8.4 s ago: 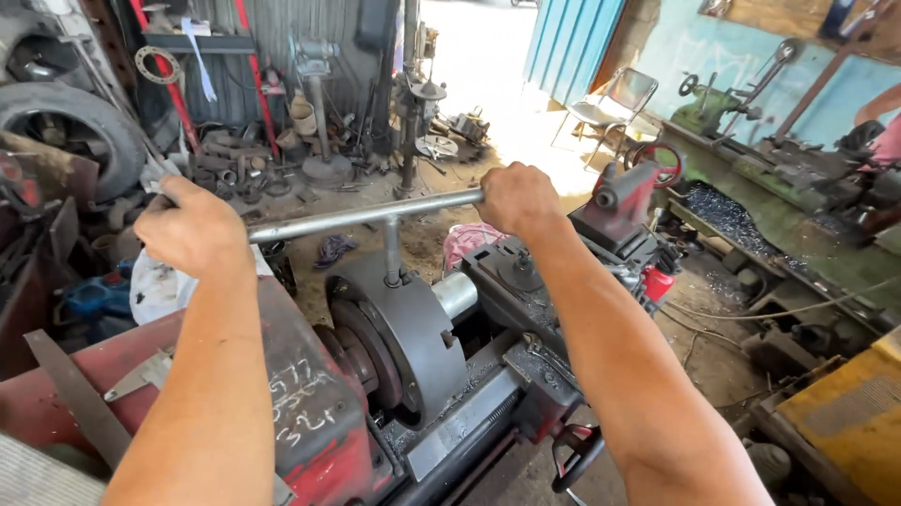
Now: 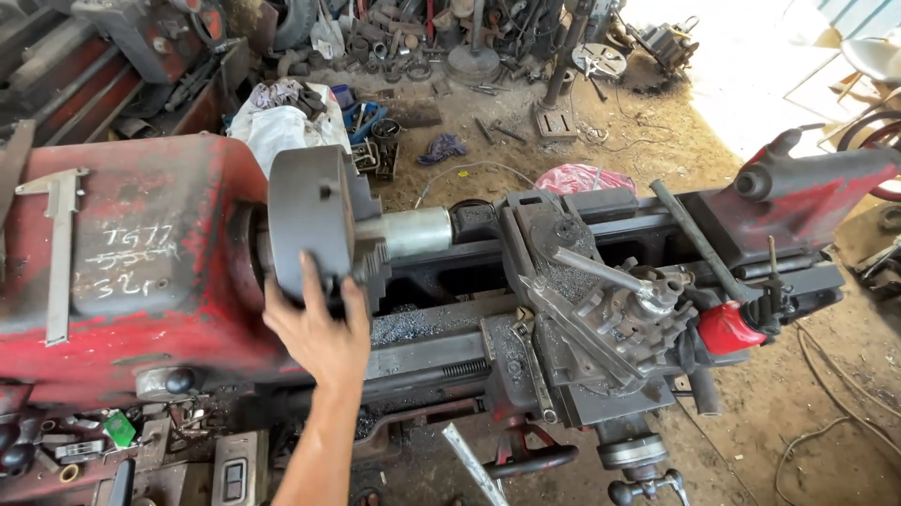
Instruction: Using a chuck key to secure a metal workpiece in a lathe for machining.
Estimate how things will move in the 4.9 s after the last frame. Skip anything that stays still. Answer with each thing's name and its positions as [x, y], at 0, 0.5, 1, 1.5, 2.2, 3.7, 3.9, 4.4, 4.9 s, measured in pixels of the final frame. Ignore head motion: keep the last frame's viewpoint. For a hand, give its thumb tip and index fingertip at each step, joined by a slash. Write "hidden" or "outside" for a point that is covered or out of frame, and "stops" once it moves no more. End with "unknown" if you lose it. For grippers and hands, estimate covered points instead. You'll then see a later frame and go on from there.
T-handle steel chuck key: hidden hidden [539, 419] [311, 144] [266, 136] [412, 359] [390, 147] [276, 67] [268, 55]
round gray lathe chuck: [324, 229] [322, 245] [326, 243] [315, 241] [315, 241] [315, 241] [311, 230] [314, 232] [329, 247]
left hand: [348, 282]/[308, 256] [339, 350]/[296, 343] [314, 308]/[308, 328] [66, 238]/[48, 222] [152, 120]/[126, 118] [161, 98]/[169, 74] [345, 227]/[286, 176] [348, 319]/[300, 276] [160, 69]/[150, 137]

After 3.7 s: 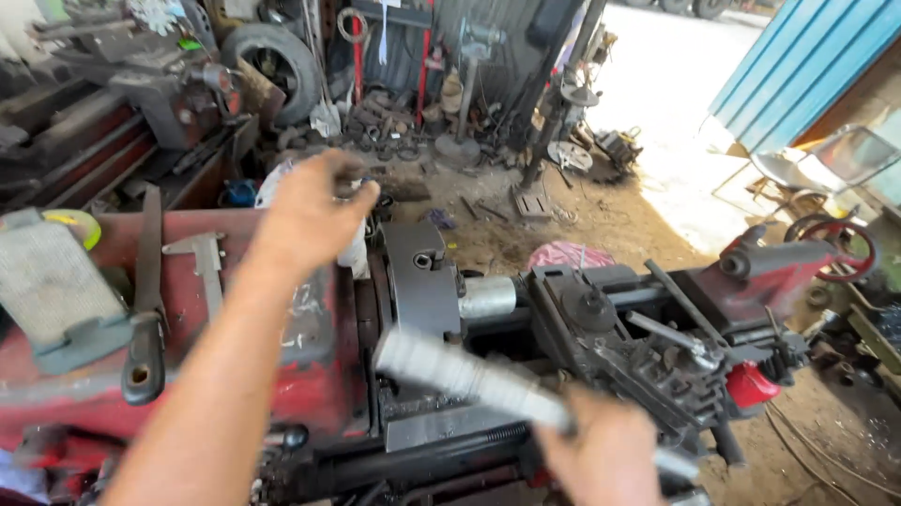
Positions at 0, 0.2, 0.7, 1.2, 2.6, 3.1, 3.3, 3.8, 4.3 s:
T-handle steel chuck key: [542, 406] [542, 231] [427, 165] [414, 154] [431, 216] [521, 311] [554, 346] [628, 424] [643, 389]
round gray lathe chuck: [422, 295] [422, 294] [426, 296] [443, 309] [443, 309] [443, 309] [455, 302] [452, 292] [428, 304]
left hand: [373, 188]/[369, 169] [478, 291]/[426, 248] [474, 372]/[439, 333] [350, 163]/[319, 213] unknown
right hand: [537, 421]/[563, 410] [532, 236]/[541, 247] [424, 174]/[437, 180] [402, 171]/[412, 174] [438, 222]/[440, 217] unknown

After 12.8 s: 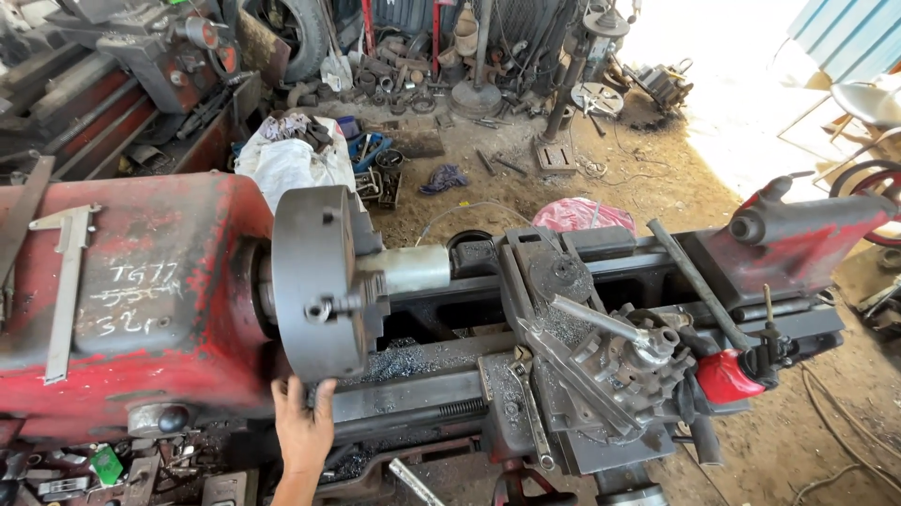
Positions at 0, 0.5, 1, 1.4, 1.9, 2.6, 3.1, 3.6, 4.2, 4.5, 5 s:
T-handle steel chuck key: hidden hidden [610, 409] [586, 283] [330, 212] [288, 148] [265, 173] [281, 170] [256, 169] [272, 179] [283, 254]
left hand: [329, 382]/[307, 383] [270, 320]/[253, 310] [309, 253]/[295, 288] [319, 371]/[314, 369] [303, 341]/[317, 346] [146, 89]/[132, 80] [149, 217]/[91, 253] [153, 231]/[102, 242] [108, 257]/[80, 272] [162, 304]/[122, 329] [152, 398]/[93, 361]

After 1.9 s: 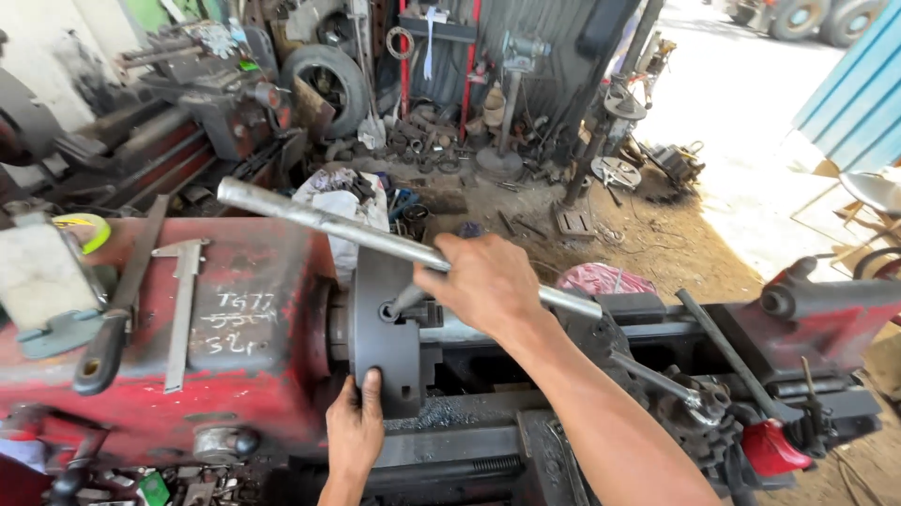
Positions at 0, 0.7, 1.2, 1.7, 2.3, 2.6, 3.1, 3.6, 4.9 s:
T-handle steel chuck key: [427, 257] [398, 203] [376, 222] [383, 220] [359, 218] [374, 227] [380, 290] [440, 478] [382, 223]
left hand: [372, 372]/[377, 379] [302, 152]/[288, 145] [290, 251]/[232, 277] [278, 262]/[231, 269] [243, 281]/[214, 292] [287, 323]/[249, 343] [292, 400]/[236, 366] [335, 233]/[333, 219] [264, 203]/[246, 225]
right hand: [425, 266]/[448, 276] [384, 230]/[409, 232] [369, 244]/[399, 234] [492, 201]/[503, 210] [453, 183]/[459, 169] [428, 170]/[437, 156] [355, 298]/[360, 293] [490, 483]/[517, 446] [382, 250]/[409, 225]

